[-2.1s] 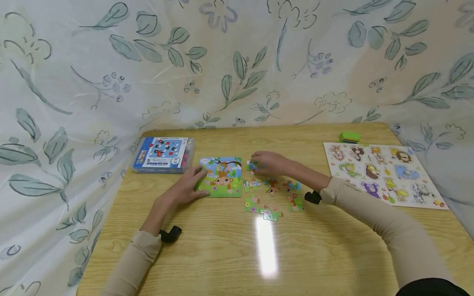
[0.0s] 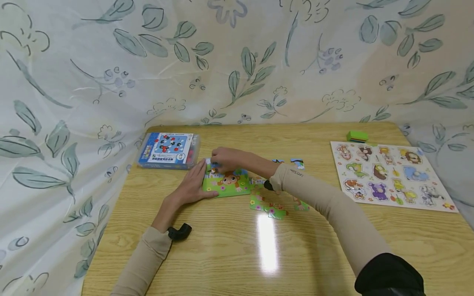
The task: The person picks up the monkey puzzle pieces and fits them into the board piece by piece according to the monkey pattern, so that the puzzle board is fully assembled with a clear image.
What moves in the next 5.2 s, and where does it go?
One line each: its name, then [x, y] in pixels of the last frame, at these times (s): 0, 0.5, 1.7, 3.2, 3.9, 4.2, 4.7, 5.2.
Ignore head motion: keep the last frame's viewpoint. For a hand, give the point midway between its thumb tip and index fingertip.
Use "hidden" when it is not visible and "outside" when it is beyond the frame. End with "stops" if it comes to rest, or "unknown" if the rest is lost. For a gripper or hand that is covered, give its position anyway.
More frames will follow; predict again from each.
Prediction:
right hand: [216, 167] [215, 168] [249, 157] [275, 165] [276, 172] [277, 171] stops

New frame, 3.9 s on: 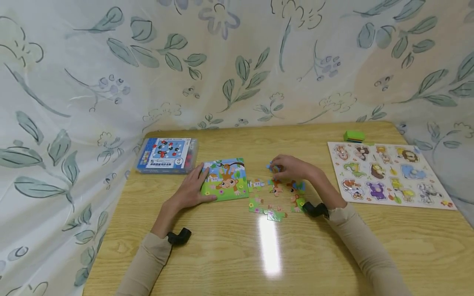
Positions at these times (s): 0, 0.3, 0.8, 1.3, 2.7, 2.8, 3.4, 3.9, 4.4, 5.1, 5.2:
blue jigsaw piece with branch and monkey tail: [273, 167] [274, 166] [274, 166] [273, 166] [268, 152] [268, 152] [266, 154] [265, 152] [234, 167] [222, 169] [223, 169]
right hand: [273, 174] [275, 173] [277, 172] [276, 170] [274, 159] [274, 160] [274, 163] [273, 162] [240, 176] [228, 173] [228, 173]

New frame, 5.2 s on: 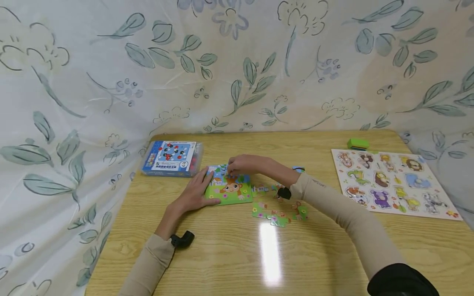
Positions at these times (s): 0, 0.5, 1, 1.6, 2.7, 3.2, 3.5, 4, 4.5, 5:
right hand: [232, 177] [228, 177] [229, 176] [227, 176] [223, 176] [224, 177] [224, 177] [253, 169] [303, 168] [302, 172]

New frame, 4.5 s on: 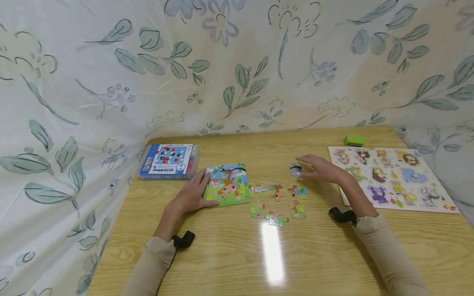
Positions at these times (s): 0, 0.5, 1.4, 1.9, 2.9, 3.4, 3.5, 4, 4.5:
blue corner jigsaw piece with dark branch: [295, 170] [296, 170] [295, 171] [294, 172] [293, 172] [287, 172] [282, 171] [241, 173] [239, 172]
right hand: [300, 167] [299, 171] [297, 175] [297, 176] [297, 176] [291, 175] [286, 176] [247, 177] [239, 174]

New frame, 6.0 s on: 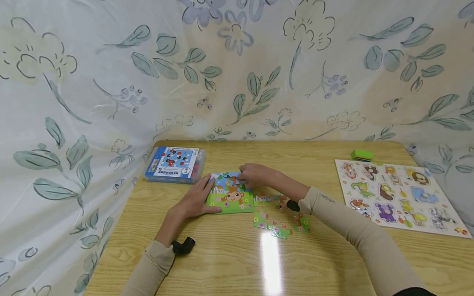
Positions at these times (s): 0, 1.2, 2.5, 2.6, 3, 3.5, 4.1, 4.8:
right hand: [244, 183] [263, 196] [263, 200] [262, 200] [262, 201] stops

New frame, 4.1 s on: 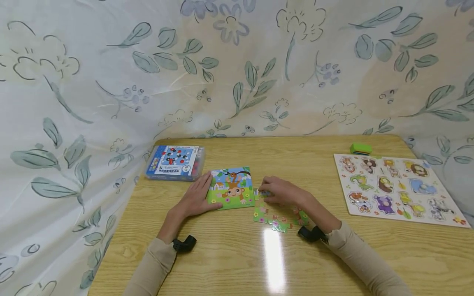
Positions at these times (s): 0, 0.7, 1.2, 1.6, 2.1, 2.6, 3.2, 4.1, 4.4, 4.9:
jigsaw piece with white fence: [262, 194] [262, 194] [261, 191] [238, 193] [222, 189] [219, 189] stops
right hand: [263, 197] [264, 199] [264, 196] [245, 198] [222, 192] stops

